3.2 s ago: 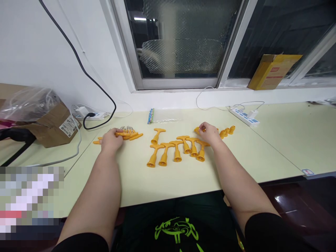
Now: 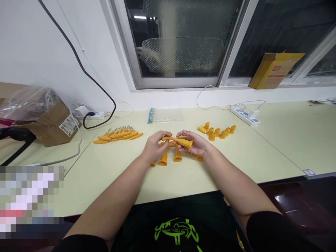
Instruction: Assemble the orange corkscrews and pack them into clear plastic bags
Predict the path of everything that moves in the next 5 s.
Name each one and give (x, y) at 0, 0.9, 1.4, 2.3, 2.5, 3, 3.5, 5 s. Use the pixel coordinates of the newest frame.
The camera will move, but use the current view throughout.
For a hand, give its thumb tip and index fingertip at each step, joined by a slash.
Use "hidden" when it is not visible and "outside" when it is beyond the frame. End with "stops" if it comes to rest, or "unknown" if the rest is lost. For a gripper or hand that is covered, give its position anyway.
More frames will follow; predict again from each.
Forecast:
orange corkscrew T-handle with metal spiral: (168, 139) (166, 132) (164, 135) (150, 129) (141, 125) (111, 162) (95, 162) (113, 144)
orange bell-shaped corkscrew sleeve: (185, 143) (182, 134) (180, 134) (189, 131) (197, 128) (201, 128) stops
left hand: (168, 141)/(171, 136) (166, 135)/(162, 127) (162, 133)/(163, 132) (150, 126)/(145, 128) (143, 127)/(137, 125) (117, 167)/(113, 161) (97, 167)/(96, 161) (162, 156)/(164, 144)
right hand: (181, 132)/(178, 137) (181, 135)/(181, 134) (181, 138)/(179, 137) (188, 133)/(189, 129) (195, 130)/(195, 127) (202, 134)/(202, 131) (203, 134)/(202, 131) (182, 143)/(182, 138)

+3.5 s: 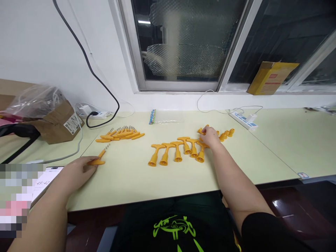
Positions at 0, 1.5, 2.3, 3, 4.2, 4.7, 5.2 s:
orange corkscrew T-handle with metal spiral: (98, 160) (119, 141) stops
orange corkscrew T-handle with metal spiral: (184, 139) (183, 139) (176, 133) (171, 138) (142, 122) (118, 138) (115, 149)
orange bell-shaped corkscrew sleeve: (187, 149) (187, 150) (186, 138) (186, 141) (201, 131) (200, 132) (199, 134)
left hand: (99, 165)/(99, 159) (164, 155)/(165, 145) (171, 141)/(174, 132) (173, 141)/(172, 136) (143, 122)/(141, 124) (122, 141)/(115, 136) (116, 153)/(112, 145)
right hand: (203, 136)/(202, 133) (183, 144)/(182, 139) (184, 140)/(181, 135) (182, 138)/(183, 138) (197, 133)/(199, 131) (204, 131)/(202, 131) (203, 132)/(201, 130)

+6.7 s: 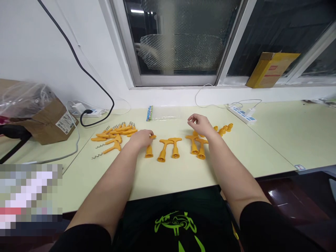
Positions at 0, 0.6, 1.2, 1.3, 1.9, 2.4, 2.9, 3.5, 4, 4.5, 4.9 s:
orange corkscrew T-handle with metal spiral: (151, 138) (155, 128) (168, 134) (168, 132) (161, 134) (160, 129) (145, 126) (140, 139) stops
orange bell-shaped corkscrew sleeve: (149, 151) (169, 132) (182, 131) (182, 132) (178, 132) (180, 132) (191, 127) (195, 127) stops
orange corkscrew T-handle with metal spiral: (165, 143) (165, 143) (165, 143) (165, 143) (165, 143) (165, 143) (165, 143) (165, 143) (166, 142) (155, 139) (160, 140)
orange bell-shaped corkscrew sleeve: (162, 155) (162, 155) (162, 155) (162, 155) (162, 155) (162, 155) (162, 155) (162, 155) (162, 155) (167, 138) (175, 136)
left hand: (153, 140)/(153, 137) (158, 125)/(156, 126) (168, 137)/(168, 133) (167, 136)/(166, 131) (161, 128)/(162, 128) (160, 129)/(157, 133) (147, 126)/(142, 122) (137, 142)/(138, 134) (159, 148)/(168, 148) (161, 141)/(163, 139) (167, 141)/(169, 135)
right hand: (189, 123)/(188, 122) (175, 133)/(173, 126) (180, 127)/(184, 132) (180, 127)/(183, 132) (177, 135)/(176, 132) (180, 135)/(180, 131) (190, 129)/(189, 126) (195, 128)/(195, 125) (177, 142)/(176, 142) (174, 143)/(173, 142) (174, 139)/(173, 137)

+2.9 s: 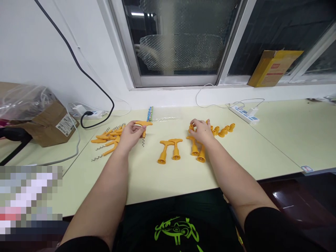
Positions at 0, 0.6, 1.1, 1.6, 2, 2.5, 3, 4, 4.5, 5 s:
orange corkscrew T-handle with metal spiral: (144, 127) (140, 140) stops
orange corkscrew T-handle with metal spiral: (166, 144) (166, 144) (166, 143) (155, 140) (160, 142) (158, 142) (156, 136) (134, 128) (135, 137) (135, 139)
orange bell-shaped corkscrew sleeve: (162, 157) (162, 157) (162, 157) (167, 140) (175, 137) (175, 137) (180, 133) (197, 127) (200, 125) (200, 125)
left hand: (147, 127)/(142, 123) (137, 143)/(139, 135) (159, 150)/(169, 149) (161, 143)/(164, 140) (167, 142)/(169, 136) (165, 134)/(163, 131) (160, 136)/(155, 125) (137, 132)/(138, 125) (131, 144)/(136, 133) (134, 138)/(138, 129)
right hand: (191, 130)/(190, 127) (196, 128)/(196, 125) (178, 143)/(176, 143) (175, 144)/(174, 143) (174, 140)/(173, 138) (174, 140)/(173, 137) (179, 136)/(182, 133) (197, 129)/(195, 125) (174, 148)/(175, 148) (169, 160)/(175, 156)

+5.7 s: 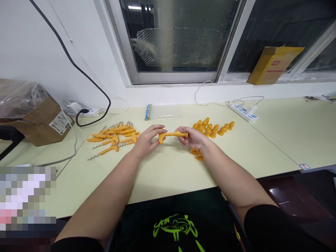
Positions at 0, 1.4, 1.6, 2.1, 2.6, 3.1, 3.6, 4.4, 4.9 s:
orange corkscrew T-handle with metal spiral: (164, 136) (134, 121) (127, 120) (125, 128) (126, 130) (128, 128) (128, 132) stops
orange bell-shaped corkscrew sleeve: (182, 134) (190, 124) (189, 127) stops
orange corkscrew T-handle with metal spiral: (192, 138) (192, 138) (192, 138) (192, 138) (192, 138) (180, 138) (166, 139) (164, 139) (163, 133)
orange bell-shaped corkscrew sleeve: (194, 150) (194, 150) (194, 150) (194, 150) (194, 150) (186, 150) (181, 138) stops
left hand: (164, 139)/(167, 133) (138, 120)/(132, 120) (131, 118)/(121, 118) (128, 135)/(121, 125) (127, 136)/(122, 125) (134, 129)/(132, 122) (158, 142)/(165, 132) (162, 141)/(165, 134) (163, 136)/(163, 133)
right hand: (180, 131)/(177, 133) (189, 125)/(188, 121) (190, 127)/(189, 122) (190, 128)/(189, 125) (188, 134)/(190, 134) (180, 150)/(185, 149) (178, 139)/(175, 138) (174, 130)/(179, 131) (174, 130)/(177, 135)

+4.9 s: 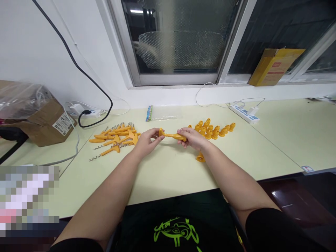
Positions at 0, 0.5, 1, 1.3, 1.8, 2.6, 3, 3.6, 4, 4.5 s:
orange corkscrew T-handle with metal spiral: (164, 134) (161, 134) (162, 133) (163, 134) (160, 136) (162, 133) (162, 132) (150, 125) (158, 136) (144, 157)
orange bell-shaped corkscrew sleeve: (181, 138) (178, 134) (180, 133) (181, 132) (178, 141) (175, 142) (174, 141) (183, 137) (196, 132) (194, 137)
left hand: (164, 137)/(163, 134) (161, 131)/(158, 125) (158, 137)/(162, 134) (164, 134)/(164, 140) (160, 133)/(156, 136) (166, 135)/(157, 129) (166, 132)/(155, 129) (154, 126)/(146, 122) (163, 139)/(163, 133) (142, 158)/(149, 154)
right hand: (175, 131)/(178, 136) (173, 134)/(176, 135) (177, 136)/(178, 135) (179, 136)/(175, 131) (176, 145)/(172, 140) (175, 147)/(174, 142) (173, 145)/(173, 140) (181, 142)/(183, 138) (192, 136)/(195, 133) (200, 141)/(199, 139)

